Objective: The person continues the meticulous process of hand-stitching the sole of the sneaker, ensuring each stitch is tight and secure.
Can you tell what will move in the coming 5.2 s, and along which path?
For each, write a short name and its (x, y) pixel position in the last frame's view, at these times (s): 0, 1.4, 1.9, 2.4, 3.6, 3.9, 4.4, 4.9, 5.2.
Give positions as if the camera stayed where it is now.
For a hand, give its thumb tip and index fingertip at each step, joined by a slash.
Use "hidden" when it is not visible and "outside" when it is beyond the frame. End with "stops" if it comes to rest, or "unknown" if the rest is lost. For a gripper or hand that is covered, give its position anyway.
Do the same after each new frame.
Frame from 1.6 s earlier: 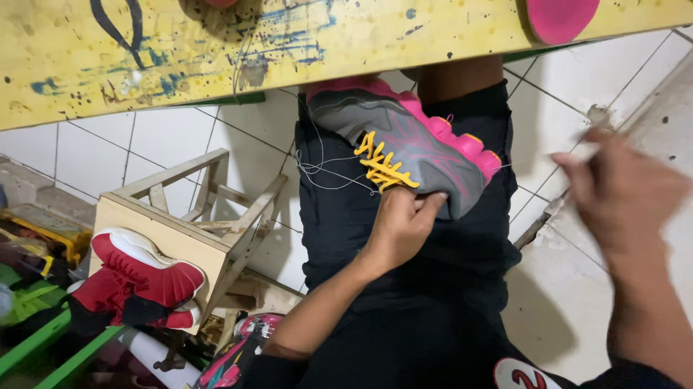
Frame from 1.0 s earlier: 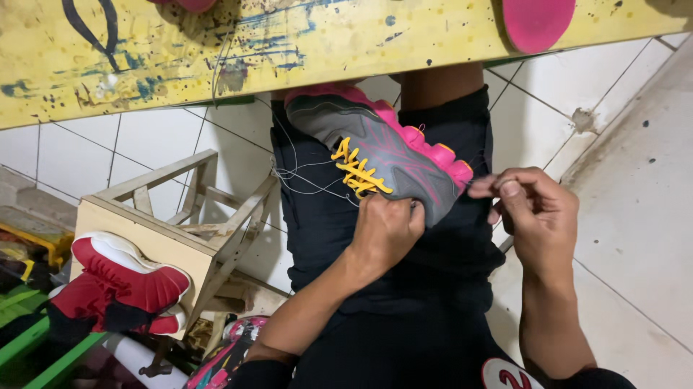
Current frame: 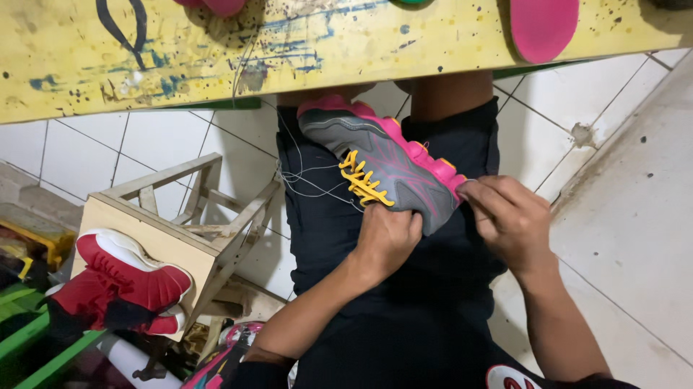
grey and pink sneaker with yellow laces: (387, 164) (394, 170) (391, 171) (402, 171) (410, 161) (410, 166) (407, 166) (406, 164) (400, 166)
stitching awl: hidden (533, 209) (481, 210) (494, 213) (486, 218) (484, 220) hidden hidden hidden
left hand: (418, 211)/(411, 217) (401, 195)/(398, 196) (386, 182)/(390, 181) (407, 205)/(408, 200) (405, 202)/(407, 209) (408, 212)/(407, 217) (411, 211)/(398, 218) (410, 211)/(419, 200) (406, 216)/(414, 201)
right hand: (464, 188)/(461, 189) (520, 194)/(523, 170) (438, 225)/(455, 183) (452, 212)/(468, 190) (440, 233)/(459, 186) (447, 236)/(485, 216) (441, 232)/(484, 237) (434, 236)/(477, 244) (428, 242)/(469, 252)

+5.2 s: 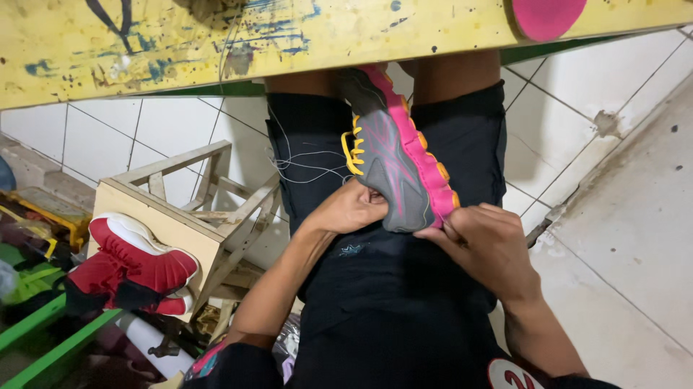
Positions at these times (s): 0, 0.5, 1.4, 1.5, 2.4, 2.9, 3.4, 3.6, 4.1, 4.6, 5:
grey and pink sneaker with yellow laces: (396, 153) (340, 179) (341, 171) (360, 159) (400, 145) (398, 142) (395, 142) stops
stitching awl: hidden hidden hidden hidden (523, 200) (474, 210) (472, 206) (471, 206) (471, 204) (461, 194) (473, 190)
white stitching thread: (305, 169) (275, 175) (264, 188) (276, 181) (301, 170) stops
left hand: (403, 206)/(412, 190) (317, 225)/(298, 222) (337, 200)/(349, 206) (349, 192)/(357, 192) (441, 209)/(400, 217) (443, 206)/(438, 194) (441, 205)/(427, 204) (440, 206)/(433, 199) (441, 205)/(419, 212) (442, 205)/(393, 213) (442, 202)/(396, 213)
right hand: (421, 232)/(464, 244) (509, 309)/(489, 290) (376, 255)/(389, 206) (394, 230)/(406, 198) (522, 167)/(530, 168) (474, 212)/(462, 197) (477, 208)/(461, 197) (474, 208)/(459, 196) (476, 212)/(463, 193) (469, 191)/(473, 189) (461, 191)/(469, 189)

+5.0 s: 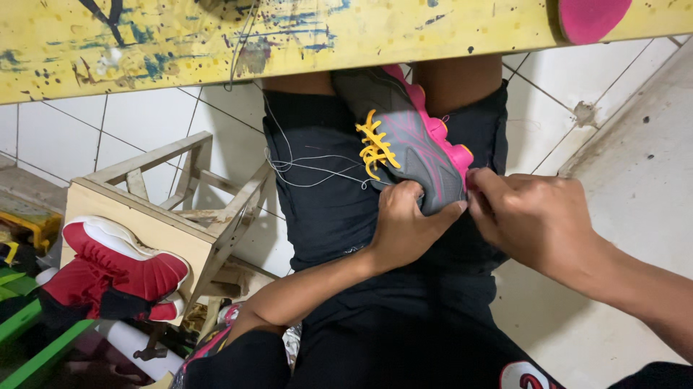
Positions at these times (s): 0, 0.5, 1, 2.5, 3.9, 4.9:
grey and pink sneaker with yellow laces: (407, 138) (416, 135) (418, 136) (416, 153) (430, 148) (434, 151)
stitching awl: (494, 190) (511, 185) (502, 178) hidden (573, 221) hidden
left hand: (461, 202)/(414, 214) (449, 204)/(437, 176) (439, 198)/(437, 205) (452, 207)/(459, 209) (444, 197)/(438, 199) (444, 198)/(447, 196)
right hand: (480, 190)/(488, 189) (490, 195)/(503, 169) (498, 190)/(518, 182) (502, 186)/(536, 215) (555, 230)/(532, 185) (517, 178)/(509, 193)

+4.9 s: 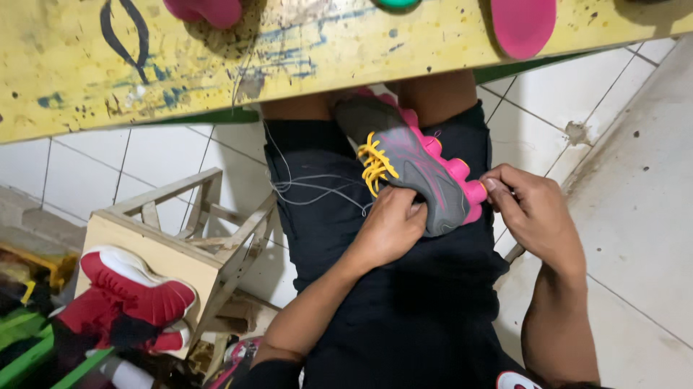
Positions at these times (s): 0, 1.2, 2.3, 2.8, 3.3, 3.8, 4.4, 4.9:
grey and pink sneaker with yellow laces: (414, 162) (411, 161) (419, 163) (416, 161) (415, 161) (414, 156) (412, 160) (415, 146)
left hand: (427, 204)/(430, 203) (422, 201)/(413, 213) (421, 207)/(407, 215) (414, 205)/(407, 210) (417, 201)/(411, 209) (416, 198)/(409, 208) (447, 223)/(420, 205) (442, 208)/(419, 181)
right hand: (491, 182)/(486, 196) (520, 202)/(518, 154) (476, 256)/(484, 242) (455, 223)/(492, 205) (456, 224)/(494, 215) (458, 220)/(495, 214) (597, 166)/(639, 135) (497, 246)/(500, 273)

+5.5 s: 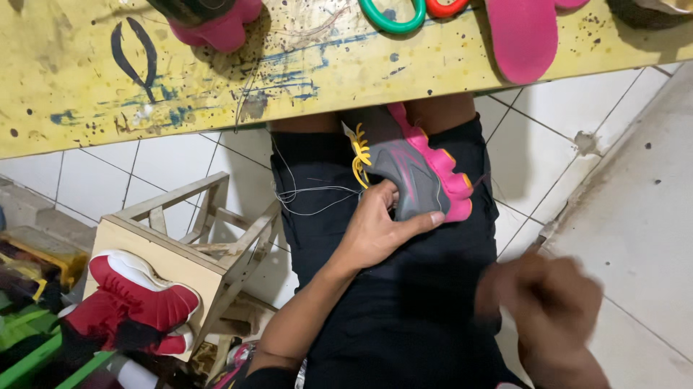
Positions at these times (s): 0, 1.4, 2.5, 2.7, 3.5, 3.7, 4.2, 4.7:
grey and pink sneaker with yellow laces: (412, 164) (407, 164) (401, 166) (400, 167) (420, 204) (418, 200) stops
stitching awl: hidden (479, 220) hidden hidden (515, 219) hidden hidden hidden
left hand: (440, 217)/(427, 203) (444, 218)/(422, 218) (445, 220)/(436, 210) (446, 218)/(396, 221) (434, 246)/(430, 230) (426, 236)/(417, 233) (436, 229)/(438, 235) (454, 233)/(470, 222)
right hand: (489, 278)/(498, 296) (482, 220)/(466, 204) (467, 214)/(466, 194) (465, 211)/(464, 194) (499, 230)/(515, 223) (500, 219)/(504, 219) (510, 228)/(494, 214) (513, 230)/(494, 217)

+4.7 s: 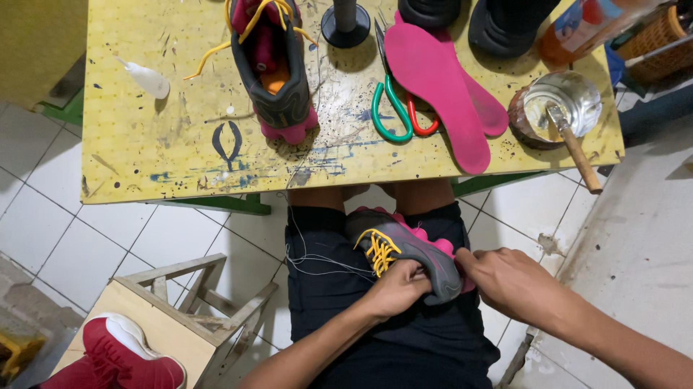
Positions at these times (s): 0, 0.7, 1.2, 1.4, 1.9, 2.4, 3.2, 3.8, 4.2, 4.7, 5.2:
grey and pink sneaker with yellow laces: (412, 253) (415, 250) (420, 251) (413, 247) (415, 249) (413, 245) (418, 242) (419, 232) stops
white stitching thread: (322, 264) (322, 262) (329, 259) (328, 259) (325, 258) (321, 255) (330, 252) (322, 264) (327, 257) (332, 252) (329, 249)
left hand: (441, 283)/(452, 274) (435, 276)/(440, 270) (428, 266)/(432, 279) (419, 261)/(425, 273) (420, 262)/(435, 266) (413, 255)/(422, 254) (428, 261)/(436, 264) (435, 252)/(450, 243) (441, 267)/(446, 250) (436, 261)/(439, 251) (373, 262)/(352, 271)
right hand: (486, 279)/(470, 269) (475, 271)/(480, 263) (499, 270)/(491, 274) (473, 280)/(470, 293) (493, 271)/(497, 286) (498, 280)/(495, 288) (480, 248)/(465, 230) (498, 296)/(489, 308) (487, 327)/(494, 324) (456, 286)/(455, 217) (452, 281)/(458, 230)

